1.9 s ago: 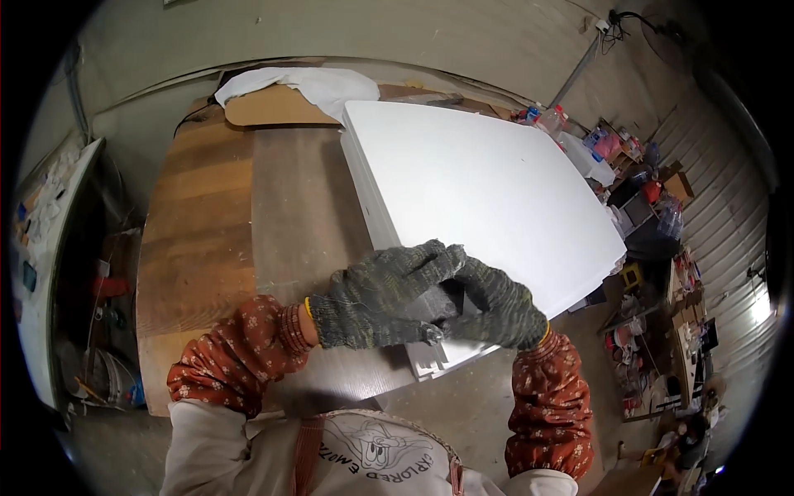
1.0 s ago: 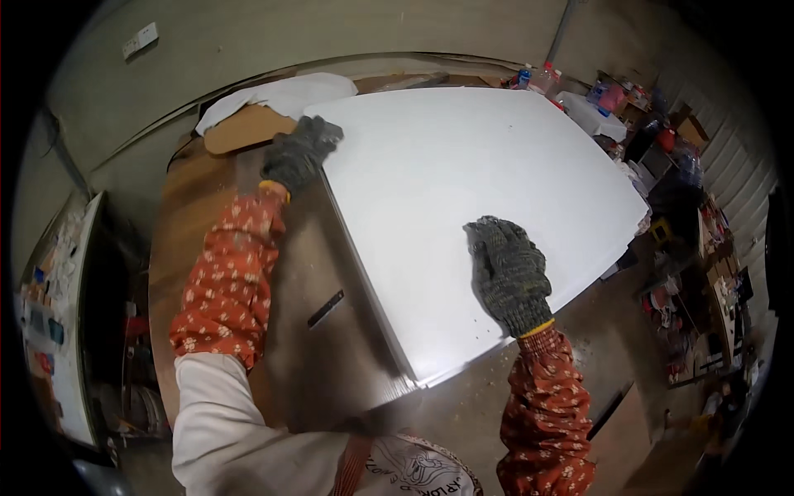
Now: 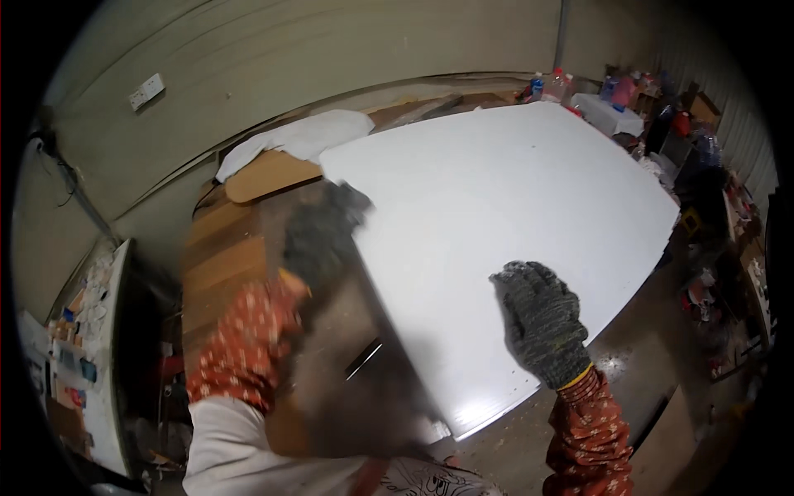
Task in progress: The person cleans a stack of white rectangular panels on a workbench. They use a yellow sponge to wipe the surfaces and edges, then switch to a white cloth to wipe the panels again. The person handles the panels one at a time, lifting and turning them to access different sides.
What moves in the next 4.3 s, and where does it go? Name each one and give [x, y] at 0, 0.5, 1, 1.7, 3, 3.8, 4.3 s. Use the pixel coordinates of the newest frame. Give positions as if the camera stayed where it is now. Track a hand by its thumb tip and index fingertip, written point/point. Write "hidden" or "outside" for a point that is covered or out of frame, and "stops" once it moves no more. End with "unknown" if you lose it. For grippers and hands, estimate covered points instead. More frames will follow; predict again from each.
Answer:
grey sanding sponge block: [355, 211] [349, 213] [343, 216] [339, 209] [425, 377] [343, 400] [309, 294]
left hand: [358, 221]/[345, 193] [335, 156]/[319, 141] [345, 228]/[339, 198] [326, 217]/[326, 187] [416, 392]/[407, 363] [379, 381]/[372, 347] [348, 325]/[349, 298]
right hand: [515, 298]/[511, 279] [518, 304]/[509, 281] [514, 304]/[507, 281] [516, 308]/[509, 282] [508, 292]/[500, 276] [417, 261]/[424, 253] [397, 257]/[409, 251]

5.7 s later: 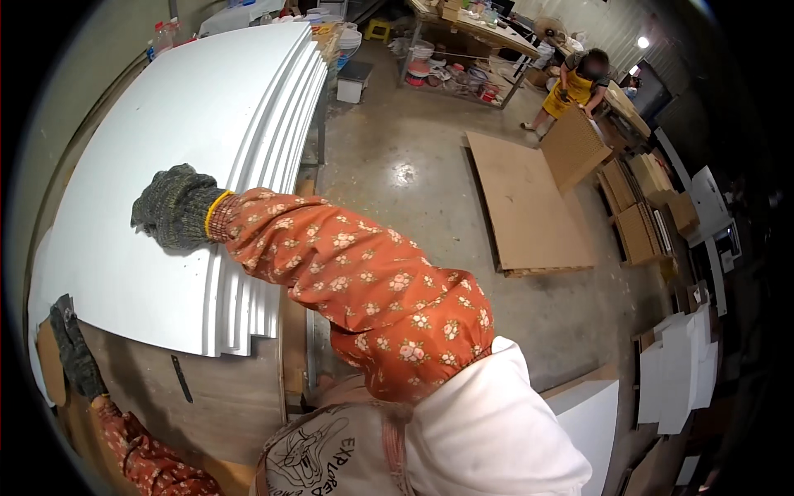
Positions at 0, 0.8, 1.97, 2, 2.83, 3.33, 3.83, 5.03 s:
grey sanding sponge block: [65, 309] [248, 400] [268, 431] [267, 431] [141, 376] [133, 361] [140, 363] [179, 367]
left hand: [79, 320]/[68, 305] [271, 421]/[225, 403] [257, 419]/[236, 395] [255, 421]/[235, 397] [93, 300]/[88, 277] [91, 297]/[83, 274] [97, 304]/[90, 278] [99, 334]/[92, 310]
right hand: [169, 230]/[162, 222] [149, 253]/[139, 236] [278, 422]/[225, 397] [277, 422]/[224, 397] [219, 354]/[164, 310] [211, 375]/[151, 329] [254, 383]/[180, 328] [277, 362]/[219, 298]

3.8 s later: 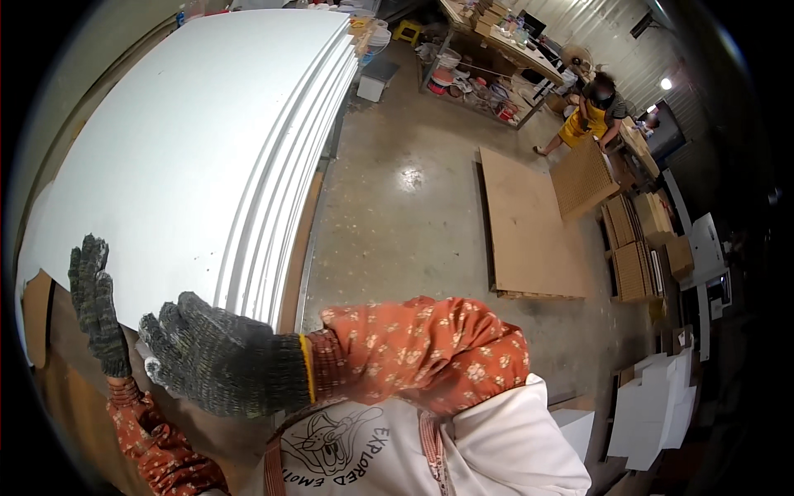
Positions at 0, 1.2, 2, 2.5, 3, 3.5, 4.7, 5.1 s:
grey sanding sponge block: [151, 352] [199, 361] [174, 368] [191, 360] [224, 349] [181, 358] [27, 252] [33, 256]
left hand: [99, 278]/[95, 250] [97, 309]/[91, 282] [100, 287]/[93, 257] [94, 272]/[84, 243] [91, 297]/[75, 252] [118, 371]/[99, 358] [149, 318]/[141, 318] [174, 342]/[176, 323]
right hand: [272, 380]/[201, 319] [299, 360]/[247, 292] [199, 386]/[173, 335] [224, 367]/[199, 351] [256, 354]/[215, 331] [233, 373]/[151, 355] unknown

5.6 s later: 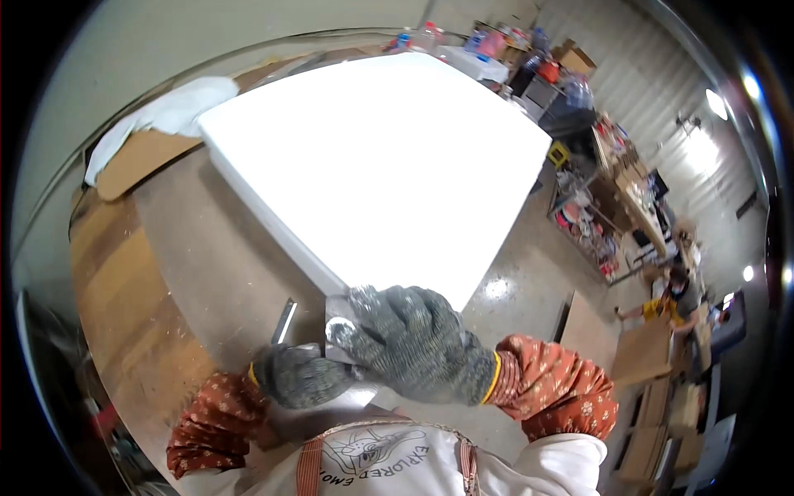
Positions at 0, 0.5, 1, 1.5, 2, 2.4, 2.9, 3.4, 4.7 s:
grey sanding sponge block: [345, 325] [508, 337] [514, 324] [561, 274] [564, 236] [551, 202] [534, 124] [411, 58] [566, 214]
white rectangular panel: [385, 155] [385, 155] [385, 155] [385, 155] [430, 113] [452, 117] [463, 132] [432, 150] [457, 168]
left hand: [341, 368]/[354, 355] [330, 202]/[329, 177] [284, 198]/[278, 165] [393, 110]/[388, 100] [530, 149]/[521, 137] [525, 164]/[529, 155] [553, 182]/[551, 169] [538, 196]/[533, 191] [536, 289]/[528, 282]
right hand: [371, 357]/[348, 322] [505, 347]/[518, 318] [510, 337]/[524, 310] [558, 282]/[566, 266] [564, 240]/[565, 231] [552, 208]/[550, 193] [537, 133]/[534, 110] [417, 67]/[403, 52] [562, 224]/[567, 203]

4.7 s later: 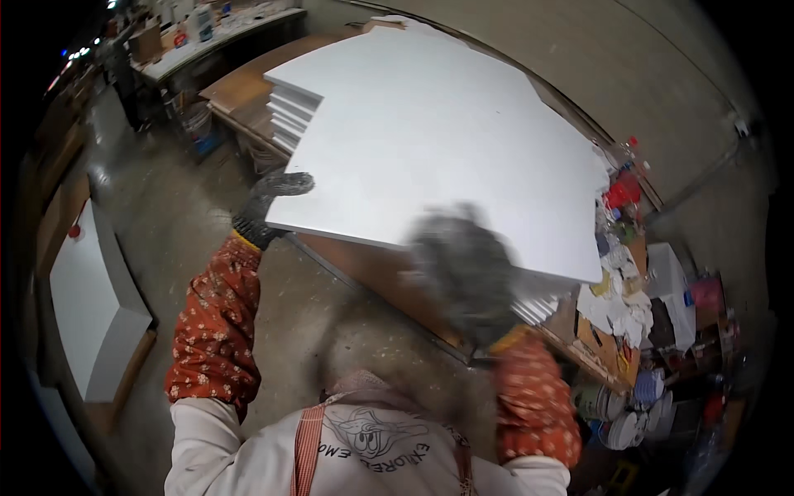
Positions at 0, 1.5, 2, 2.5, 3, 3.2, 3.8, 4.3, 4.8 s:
grey sanding sponge block: [428, 254] [461, 265] [520, 277] [552, 278] [554, 250] [525, 263] [531, 264] [533, 273] [591, 294]
white rectangular panel: [440, 143] [448, 130] [437, 134] [430, 136] [430, 140] [427, 145] [435, 149] [427, 140] [423, 133]
left hand: [302, 199]/[309, 182] [262, 186]/[269, 161] [267, 202]/[270, 162] [259, 195]/[268, 165] [258, 185]/[271, 162] [257, 189]/[271, 166] [274, 193]/[282, 167] [257, 187]/[270, 160] [513, 258]/[532, 212]
right hand: [417, 269]/[430, 216] [476, 268]/[494, 248] [527, 291]/[537, 259] [543, 295]/[547, 258] [538, 265]/[552, 233] [524, 267]/[542, 235] [535, 279]/[547, 238] [542, 287]/[544, 253] [583, 307]/[604, 286]

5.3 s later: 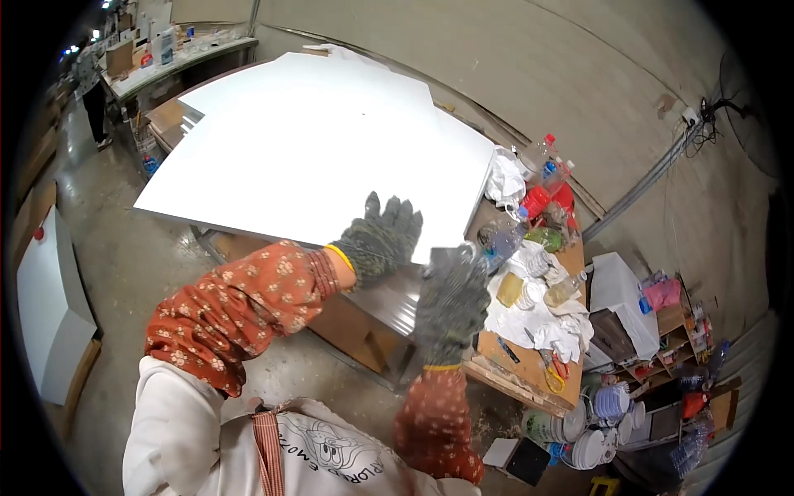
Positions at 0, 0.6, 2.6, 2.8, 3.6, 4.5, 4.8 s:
grey sanding sponge block: [447, 265] [371, 315] [445, 109] [439, 115] hidden [126, 160] [153, 161]
white rectangular panel: [323, 155] [263, 165] [246, 131] [249, 131] [228, 121] [200, 107] [187, 104]
left hand: [398, 244]/[419, 212] [298, 282]/[326, 262] [98, 274]/[93, 251] [99, 286]/[91, 274] [136, 141]/[139, 131] [157, 127]/[170, 123] [162, 126]/[175, 122]
right hand: [447, 267]/[474, 250] [360, 314]/[384, 285] [431, 103]/[442, 102] [437, 121]/[436, 110] [471, 211]/[493, 194] [138, 168]/[139, 146] [151, 171]/[160, 141]

